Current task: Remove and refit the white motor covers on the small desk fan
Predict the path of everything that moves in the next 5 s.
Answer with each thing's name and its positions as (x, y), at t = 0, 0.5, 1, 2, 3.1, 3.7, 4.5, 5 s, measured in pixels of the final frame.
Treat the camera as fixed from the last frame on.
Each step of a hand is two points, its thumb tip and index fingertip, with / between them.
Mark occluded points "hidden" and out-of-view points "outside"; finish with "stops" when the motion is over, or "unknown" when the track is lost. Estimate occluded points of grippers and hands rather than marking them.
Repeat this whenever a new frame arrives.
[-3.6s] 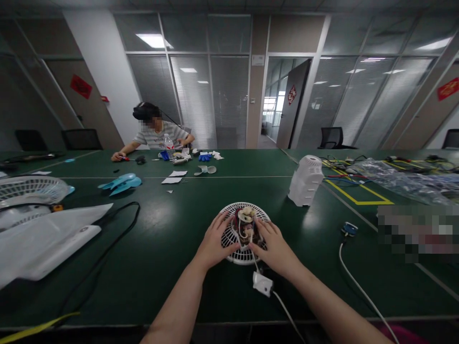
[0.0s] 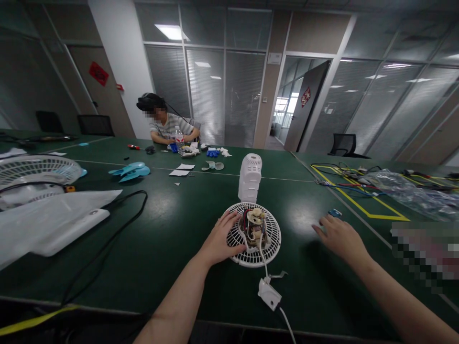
small white fan grille with motor: (253, 234) (252, 234) (252, 234) (246, 240) (251, 240) (338, 247) stops
white vented motor cover: (252, 166) (250, 166) (256, 160) (257, 221) (265, 223) (363, 238) (310, 195) (307, 198)
left hand: (244, 247)/(240, 215) (244, 249)/(241, 216) (243, 248)/(240, 216) (246, 248)/(241, 216) (235, 232)/(237, 218) (233, 232)/(238, 224) stops
right hand: (313, 227)/(317, 226) (243, 173)/(263, 159) (252, 167)/(270, 155) (252, 240)/(261, 213) (264, 245)/(285, 217) (357, 253)/(389, 235) (307, 198)/(321, 195) (343, 227)/(351, 219)

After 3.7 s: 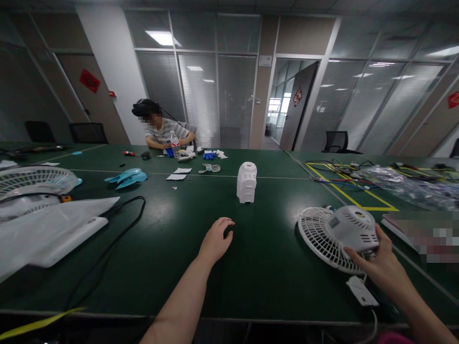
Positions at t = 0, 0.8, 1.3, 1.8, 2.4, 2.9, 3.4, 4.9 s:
small white fan grille with motor: (331, 239) (329, 236) (329, 236) (289, 231) (246, 225) (247, 225) (247, 228) (272, 232)
white vented motor cover: (353, 228) (304, 191) (301, 196) stops
white vented motor cover: (247, 175) (247, 175) (247, 175) (247, 175) (247, 175) (244, 171) (254, 189) (287, 219)
left hand: (231, 231)/(236, 223) (230, 230)/(235, 222) (230, 231)/(235, 223) (237, 236)/(239, 223) (242, 241)/(234, 212) (242, 241)/(235, 212) (241, 240)/(238, 214) (229, 226)/(231, 218)
right hand: (348, 243)/(376, 224) (301, 194)/(314, 190) (333, 219)/(340, 210) unknown

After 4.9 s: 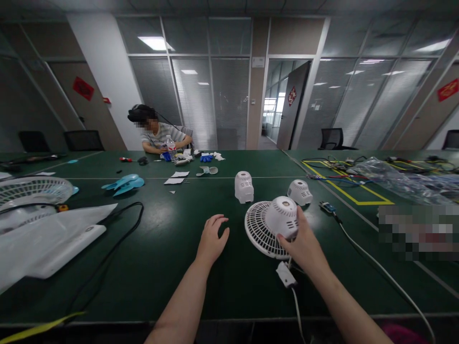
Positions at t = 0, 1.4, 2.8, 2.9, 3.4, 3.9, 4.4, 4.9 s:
small white fan grille with motor: (270, 231) (321, 231) (248, 223) (247, 223) (247, 221) (247, 221) (240, 227) (241, 227)
white vented motor cover: (283, 217) (301, 184) stops
white vented motor cover: (244, 183) (244, 183) (244, 183) (244, 183) (241, 181) (251, 168) (246, 206) (247, 210)
left hand: (226, 227)/(229, 219) (230, 232)/(233, 225) (239, 241)/(235, 218) stops
right hand: (281, 232)/(301, 206) (296, 184)/(313, 178) (262, 194)/(262, 195) (254, 188)/(257, 185) (239, 189)/(248, 183) (252, 176)/(259, 172) (248, 220)/(259, 195) (246, 224)/(257, 199)

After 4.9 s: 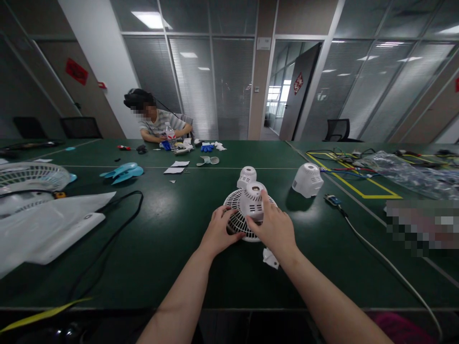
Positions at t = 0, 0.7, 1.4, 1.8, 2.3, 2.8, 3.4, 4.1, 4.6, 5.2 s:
small white fan grille with motor: (245, 219) (247, 219) (334, 223) (335, 223) (335, 223) (332, 221) (249, 213) (249, 211) (250, 221) (249, 223)
white vented motor cover: (253, 202) (257, 203) (355, 211) (332, 162) (314, 169) stops
white vented motor cover: (247, 178) (247, 178) (247, 178) (247, 178) (247, 178) (247, 178) (247, 178) (255, 165) (251, 201) (254, 205)
left hand: (242, 234)/(238, 210) (239, 226)/(238, 213) (232, 224)/(235, 219) (232, 224)/(235, 219) (231, 222)/(235, 218) (232, 223)/(235, 219) (242, 231)/(234, 206) stops
right hand: (251, 216)/(263, 190) (255, 224)/(273, 195) (350, 226)/(376, 208) (332, 177)/(352, 161) (311, 173)/(329, 160) (339, 230)/(341, 216) (264, 189)/(262, 189) (254, 168)/(267, 160) (255, 215)/(253, 184) (258, 219)/(261, 185)

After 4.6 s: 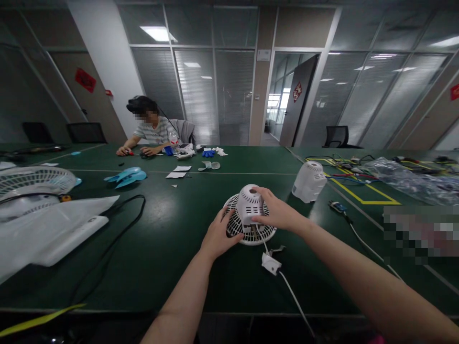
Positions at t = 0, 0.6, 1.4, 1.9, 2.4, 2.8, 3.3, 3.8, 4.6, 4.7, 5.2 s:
small white fan grille with motor: (249, 225) (248, 226) (246, 223) (302, 224) (337, 224) (337, 224) (337, 224) (337, 224) (284, 225) (266, 227) (251, 223)
white vented motor cover: (304, 196) (304, 196) (304, 196) (304, 196) (304, 196) (304, 196) (277, 196) (245, 193) stops
white vented motor cover: (307, 187) (307, 187) (307, 187) (307, 187) (307, 187) (307, 187) (277, 188) (246, 185) stops
white vented motor cover: (311, 175) (311, 175) (311, 175) (311, 175) (311, 175) (311, 175) (280, 180) (246, 174) stops
white vented motor cover: (250, 204) (252, 207) (254, 206) (319, 211) (351, 203) (319, 161) (284, 167) (248, 164) stops
left hand: (241, 235)/(235, 210) (241, 234)/(235, 210) (234, 225)/(233, 214) (229, 225)/(231, 221) (230, 226)/(232, 221) (230, 226)/(231, 220) (230, 226)/(231, 220) (229, 224)/(231, 219) (238, 229)/(237, 217) (243, 234)/(240, 215) (244, 245)/(235, 207)
right hand: (255, 218)/(252, 189) (257, 222)/(260, 189) (249, 225)/(268, 197) (315, 228)/(338, 204) (349, 209)/(372, 192) (316, 170)/(332, 160) (277, 179)/(296, 167) (249, 186)/(267, 169) (290, 235)/(294, 214) (270, 239)/(276, 213) (265, 200)/(263, 198)

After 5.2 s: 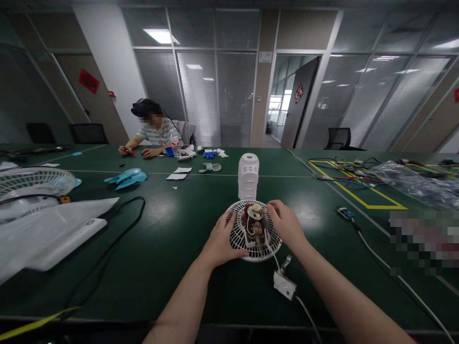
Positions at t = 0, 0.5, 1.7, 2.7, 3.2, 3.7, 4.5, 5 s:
small white fan grille with motor: (253, 229) hidden (248, 238) (249, 237) (308, 235) (348, 240) stops
white vented motor cover: (249, 166) (248, 166) (255, 215) (256, 219) (327, 224) (316, 208) (304, 191) (303, 193)
right hand: (268, 205)/(265, 202) (242, 175)/(258, 159) (252, 232)/(262, 205) (252, 240)/(272, 209) (322, 242)/(348, 216) unknown

